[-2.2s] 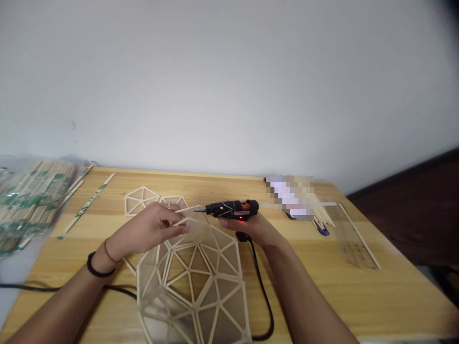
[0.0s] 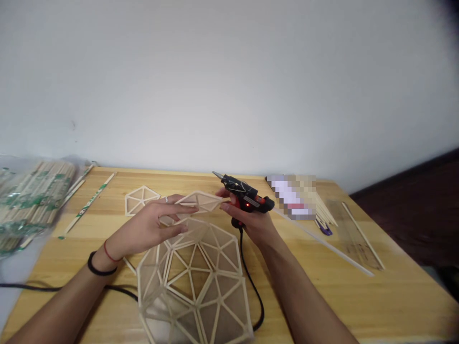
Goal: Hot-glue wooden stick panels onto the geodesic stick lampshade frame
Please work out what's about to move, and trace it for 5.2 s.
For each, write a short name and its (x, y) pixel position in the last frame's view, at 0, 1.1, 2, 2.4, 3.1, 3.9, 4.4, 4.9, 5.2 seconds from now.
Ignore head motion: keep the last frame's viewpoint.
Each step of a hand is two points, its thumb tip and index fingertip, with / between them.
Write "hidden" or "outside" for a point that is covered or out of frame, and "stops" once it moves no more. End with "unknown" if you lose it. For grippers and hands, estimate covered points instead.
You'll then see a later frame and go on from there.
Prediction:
black hot glue gun with glue stick: (245, 195) (251, 215) (246, 207) (236, 204) (233, 202) (230, 200) stops
polygonal wooden stick panel: (199, 202) (205, 209) stops
geodesic stick lampshade frame: (193, 283) (198, 269) (198, 271) (198, 269) (200, 270) (201, 269) (205, 267) stops
left hand: (190, 225)/(201, 211) (184, 210)/(189, 205) (185, 209)/(193, 207) (184, 209)/(191, 208) (184, 209)/(190, 210) (180, 211)/(189, 210) (184, 213)/(193, 210) (189, 215)/(200, 209) (186, 217)/(203, 205)
right hand: (222, 204)/(231, 208) (225, 210)/(232, 213) (219, 217)/(221, 210) (218, 214)/(217, 209) (217, 216)/(215, 209) (215, 212)/(217, 208) (217, 214)/(215, 207) (213, 213)/(218, 208) (211, 213)/(217, 208)

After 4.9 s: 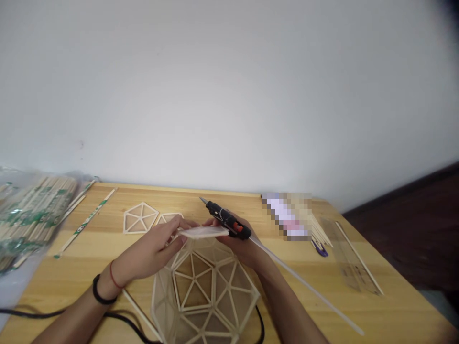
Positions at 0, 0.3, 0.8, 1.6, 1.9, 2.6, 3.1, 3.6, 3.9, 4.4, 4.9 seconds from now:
black hot glue gun with glue stick: (228, 220) (228, 219) (227, 220) (226, 218) (228, 220) (227, 220) (226, 220) (237, 214) (230, 219) (232, 221) (226, 229)
polygonal wooden stick panel: (204, 232) (204, 232) (203, 232) (202, 231) (203, 230) (202, 231) (200, 230) (181, 205) (174, 206) (182, 206) (189, 231)
geodesic stick lampshade frame: (203, 293) (203, 294) (202, 294) (203, 294) (204, 294) (203, 288) (200, 290) (191, 302) stops
left hand: (187, 235)/(198, 229) (185, 237)/(201, 225) (185, 236)/(200, 223) (185, 237)/(200, 225) (185, 236)/(199, 226) (183, 238)/(197, 226) (186, 233)/(199, 229) (176, 216)/(180, 224) (169, 214)/(177, 201) (178, 245)/(187, 208) (183, 245)/(182, 250)
right hand: (210, 233)/(216, 227) (209, 234)/(215, 227) (209, 234)/(213, 227) (208, 232)/(211, 224) (206, 234)/(212, 225) (208, 231)/(211, 226) (208, 232)/(210, 226) (219, 215)/(224, 224) (214, 223)/(214, 223) (214, 228)/(219, 237) (212, 239)/(207, 231)

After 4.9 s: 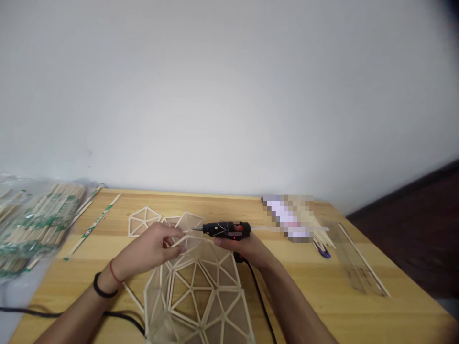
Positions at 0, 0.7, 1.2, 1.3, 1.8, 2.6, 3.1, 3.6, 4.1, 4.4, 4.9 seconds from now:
polygonal wooden stick panel: (191, 232) (192, 238) (193, 239) (194, 239) (192, 240) (192, 238) (183, 226) (189, 233) stops
left hand: (185, 246)/(184, 252) (189, 248)/(172, 261) (189, 250)/(174, 262) (188, 251)/(173, 262) (190, 249)/(175, 261) (190, 249)/(172, 262) (181, 229)/(185, 232) (292, 220)/(283, 226) (283, 238)/(294, 233) (279, 229)/(296, 235) (278, 225)/(294, 230)
right hand: (213, 240)/(208, 233) (214, 246)/(214, 245) (217, 248)/(220, 247) (217, 248)/(220, 246) (217, 249)/(220, 247) (216, 242)/(213, 237) (215, 234)/(213, 230) (216, 239)/(218, 240) (220, 246)/(218, 243) (220, 246)/(218, 239) (221, 242)/(222, 230)

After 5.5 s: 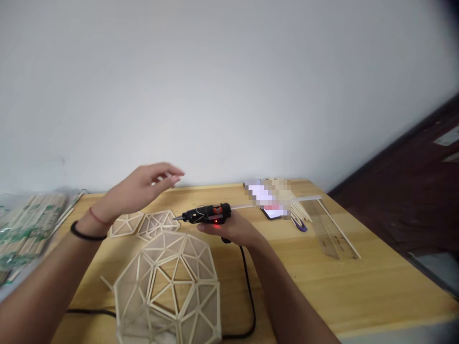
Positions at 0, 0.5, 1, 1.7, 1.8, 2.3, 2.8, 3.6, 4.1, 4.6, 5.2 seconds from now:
black hot glue gun with glue stick: (207, 214) (207, 220) (209, 213) (212, 200) (211, 201) (208, 203) (207, 205) (204, 203) (203, 207) stops
polygonal wooden stick panel: (159, 224) (164, 223) (149, 214) (183, 222) (187, 230) (184, 234) (191, 240) (167, 213) (165, 213) (164, 214) (164, 217)
geodesic stick lampshade frame: (169, 290) (169, 290) (169, 290) (169, 290) (169, 290) (169, 290) (169, 290) (160, 269) stops
left hand: (182, 182)/(186, 181) (157, 232)/(163, 209) (151, 218)/(151, 210) (180, 225)/(188, 226) (181, 228)/(193, 228) (174, 230)/(190, 232) (177, 236)/(194, 234) (159, 216)/(170, 210) (155, 216)/(167, 213) (148, 218)/(163, 214) (153, 220)/(167, 212)
right hand: (196, 228)/(196, 224) (196, 233)/(195, 229) (196, 223)/(199, 222) (198, 206)/(199, 216) (197, 207)/(198, 217) (195, 210)/(197, 220) (194, 211)/(197, 221) (187, 213)/(187, 210) (183, 216)/(188, 214) (182, 215)/(186, 212) (181, 215)/(184, 212)

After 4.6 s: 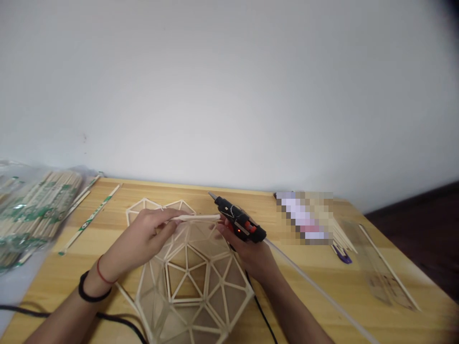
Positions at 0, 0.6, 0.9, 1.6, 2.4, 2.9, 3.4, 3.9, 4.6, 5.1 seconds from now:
polygonal wooden stick panel: (197, 220) (198, 223) (198, 224) (198, 222) (198, 223) (197, 221) (197, 224) (196, 223) (187, 209) (194, 216)
left hand: (178, 220)/(192, 217) (183, 224)/(197, 215) (186, 226)/(198, 216) (184, 225)/(196, 218) (184, 225)/(196, 218) (181, 226)/(192, 222) (181, 226)/(194, 223) (180, 224)/(194, 221) (174, 217)/(177, 221) (180, 220)/(187, 220)

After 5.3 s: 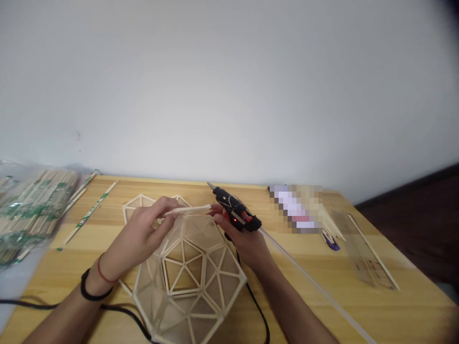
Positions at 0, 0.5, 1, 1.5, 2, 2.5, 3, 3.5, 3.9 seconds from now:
black hot glue gun with glue stick: (236, 208) (235, 210) (233, 210) (231, 211) (233, 212) (228, 214) stops
polygonal wooden stick panel: (189, 210) (191, 219) stops
left hand: (176, 213)/(182, 213) (176, 218)/(187, 218) (177, 225)/(196, 213) (176, 223)/(194, 213) (177, 224)/(194, 214) (179, 223)/(195, 214) stops
right hand: (216, 215)/(212, 208) (213, 216)/(212, 211) (213, 218)/(213, 213) (213, 217)/(211, 213) (215, 217)/(213, 214) (211, 223)/(208, 214) (213, 221)/(209, 215) stops

